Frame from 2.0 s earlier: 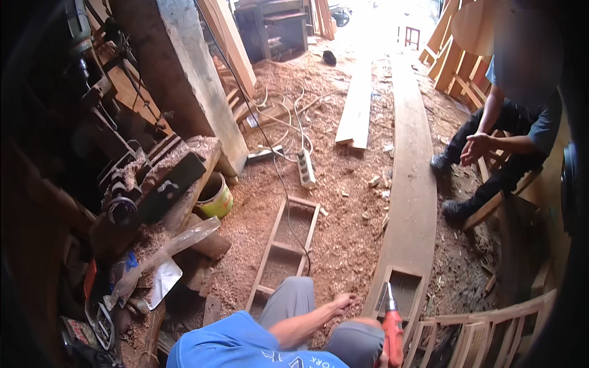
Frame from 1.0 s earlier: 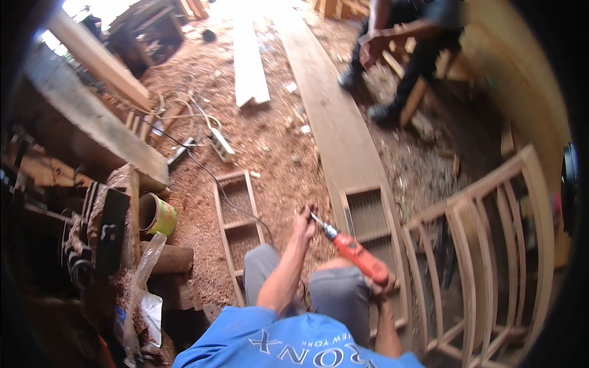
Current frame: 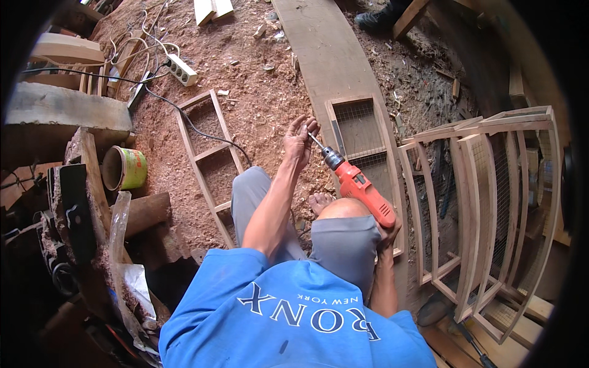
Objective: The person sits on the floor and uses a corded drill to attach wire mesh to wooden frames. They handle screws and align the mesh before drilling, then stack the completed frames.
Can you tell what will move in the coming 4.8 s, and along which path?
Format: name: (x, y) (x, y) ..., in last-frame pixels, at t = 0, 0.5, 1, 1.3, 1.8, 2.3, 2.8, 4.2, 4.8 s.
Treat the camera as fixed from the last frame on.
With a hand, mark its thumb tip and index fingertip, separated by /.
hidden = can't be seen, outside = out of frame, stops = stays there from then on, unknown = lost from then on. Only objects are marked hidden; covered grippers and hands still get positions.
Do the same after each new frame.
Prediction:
orange corded drill: (363, 190) (379, 190) (407, 177) (397, 162) (390, 160) (386, 167) (384, 157) (375, 140) (357, 110)
left hand: (304, 125)/(302, 116) (320, 127)/(321, 123) (334, 134)/(331, 136) (334, 135)/(332, 136) (332, 141)/(334, 144) (334, 140)/(341, 141) (339, 135)/(344, 134) (339, 136)/(345, 134) unknown
right hand: (371, 219)/(380, 200) (388, 216)/(395, 198) (417, 202)/(427, 182) (406, 183)/(417, 165) (397, 183)/(410, 162) (391, 194)/(407, 171) (389, 181)/(402, 155) (380, 158)/(391, 136) (356, 117)/(346, 107)

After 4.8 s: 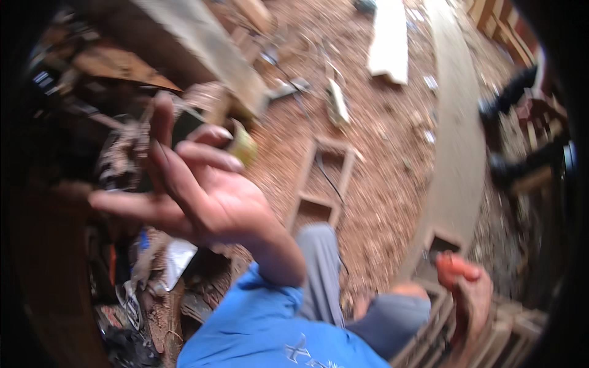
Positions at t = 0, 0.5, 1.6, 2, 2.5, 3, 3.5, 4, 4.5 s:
orange corded drill: (456, 270) (457, 274) (455, 273) (456, 273) (455, 272) (452, 271) (466, 312) (416, 362) outside
left hand: (160, 161)/(85, 173) (416, 238)/(417, 232) (418, 268)/(418, 259) (418, 269)/(418, 260) (418, 268)/(418, 260) (417, 269)/(417, 261) (419, 268)/(413, 255) (421, 267)/(419, 267) (423, 268)/(418, 259)
right hand: (452, 276)/(451, 262) (462, 284)/(467, 272) (456, 284)/(467, 277) (458, 285)/(468, 278) (455, 282)/(467, 279) (450, 285)/(463, 276) (460, 330)/(476, 319) outside outside

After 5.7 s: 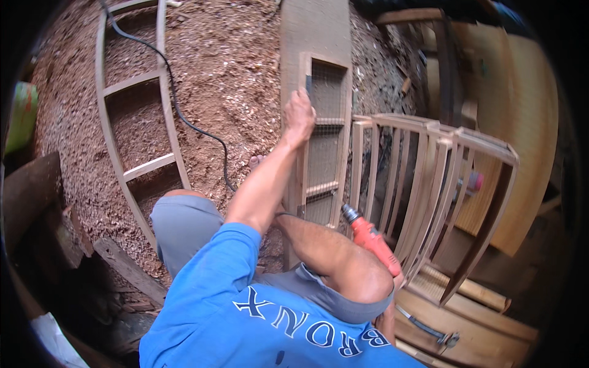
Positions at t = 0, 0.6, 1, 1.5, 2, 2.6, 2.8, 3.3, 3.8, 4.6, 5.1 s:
orange corded drill: (374, 245) (425, 270) (422, 213) (373, 211) (328, 241) (281, 223) (277, 217) (271, 230) stops
left hand: (309, 106)/(303, 96) (292, 110)/(294, 100) (287, 112)/(296, 103) (284, 104)/(291, 94) (282, 89)/(271, 92) (243, 170)/(229, 164) (256, 192)/(253, 186) (295, 199)/(283, 196) (305, 214)/(294, 212) unknown
right hand: (381, 267)/(386, 257) (424, 296)/(436, 278) (429, 241)/(435, 220) (381, 225)/(372, 209) (329, 246)/(319, 232) (283, 228)/(266, 218) (272, 236)/(255, 231) (310, 244)/(301, 234) (315, 255)/(308, 243) (304, 258)/(295, 246) (381, 307)/(407, 299)

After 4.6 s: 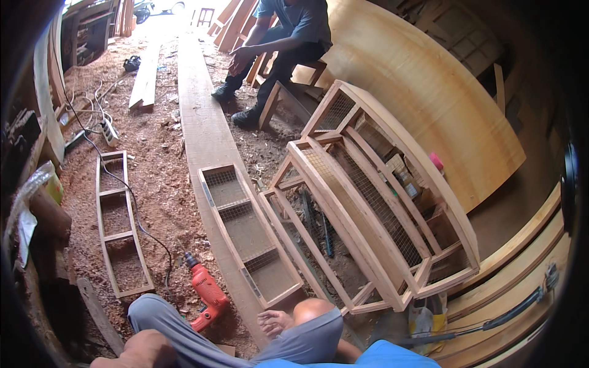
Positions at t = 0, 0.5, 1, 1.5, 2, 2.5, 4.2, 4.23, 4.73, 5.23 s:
wooden mesh frame with hinges: (248, 234) (248, 234) (248, 234) (248, 234) (248, 234) (248, 234) (245, 237) (243, 237) (234, 239) (230, 231)
right hand: (264, 324)/(255, 318) (279, 284)/(275, 240) (269, 297)/(263, 267) (254, 322)/(251, 295) (314, 321)/(312, 295) (319, 312)/(321, 306) (273, 256)/(274, 251) (274, 256)/(276, 250) (270, 256)/(275, 248) (260, 247)/(268, 244)

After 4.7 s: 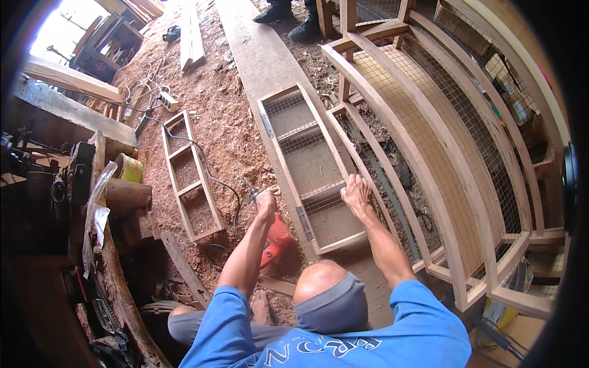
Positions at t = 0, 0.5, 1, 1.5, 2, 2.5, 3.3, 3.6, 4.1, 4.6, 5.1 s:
wooden mesh frame with hinges: (311, 166) (306, 157) (322, 137) (462, 129) (471, 133) (481, 140) (470, 118) (471, 121) (468, 116) (475, 133) (474, 129)
left hand: (271, 192)/(277, 190) (287, 175)/(288, 186) (260, 124)/(276, 119) (344, 63)/(350, 73) (383, 65)/(373, 73) (381, 66)/(369, 65) (387, 70)/(373, 72) (388, 73)/(373, 74) (395, 73)/(380, 70) (392, 66)/(379, 69) (379, 70)/(373, 73)
right hand: (346, 186)/(352, 176) (326, 178)/(341, 173) (355, 216)/(391, 190) (533, 251)/(552, 213) (535, 182)/(549, 170) (543, 179)/(556, 174) (533, 193)/(552, 191) (543, 186)/(556, 189) (547, 189)/(557, 188) unknown

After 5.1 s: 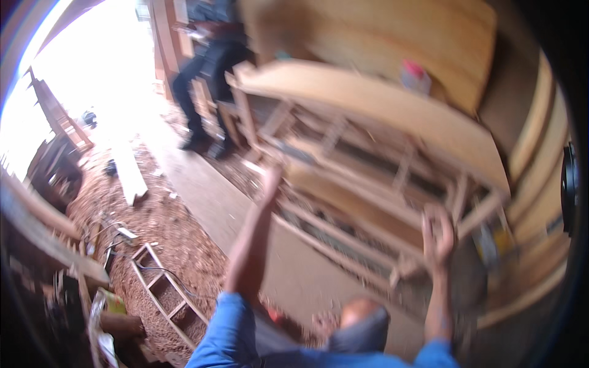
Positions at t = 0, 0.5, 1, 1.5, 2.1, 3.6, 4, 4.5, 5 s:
orange corded drill: (274, 316) (274, 316) (274, 316) (263, 310) (195, 238) (243, 211) (258, 230) (268, 254) (257, 243)
left hand: (285, 163)/(282, 166) (277, 258)/(283, 252) (144, 284)/(146, 276) (145, 316)/(139, 308) (173, 228)/(184, 227) (225, 166)/(230, 173) (248, 182)/(253, 191) (265, 222)/(271, 231) (240, 215)/(251, 215)
right hand: (420, 217)/(422, 211) (318, 294)/(319, 289) (270, 298)/(276, 290) (261, 318)/(263, 294) (201, 250)/(199, 210) (234, 232)/(247, 223) (238, 241)/(256, 230) (248, 267)/(272, 249) (244, 273)/(264, 246)

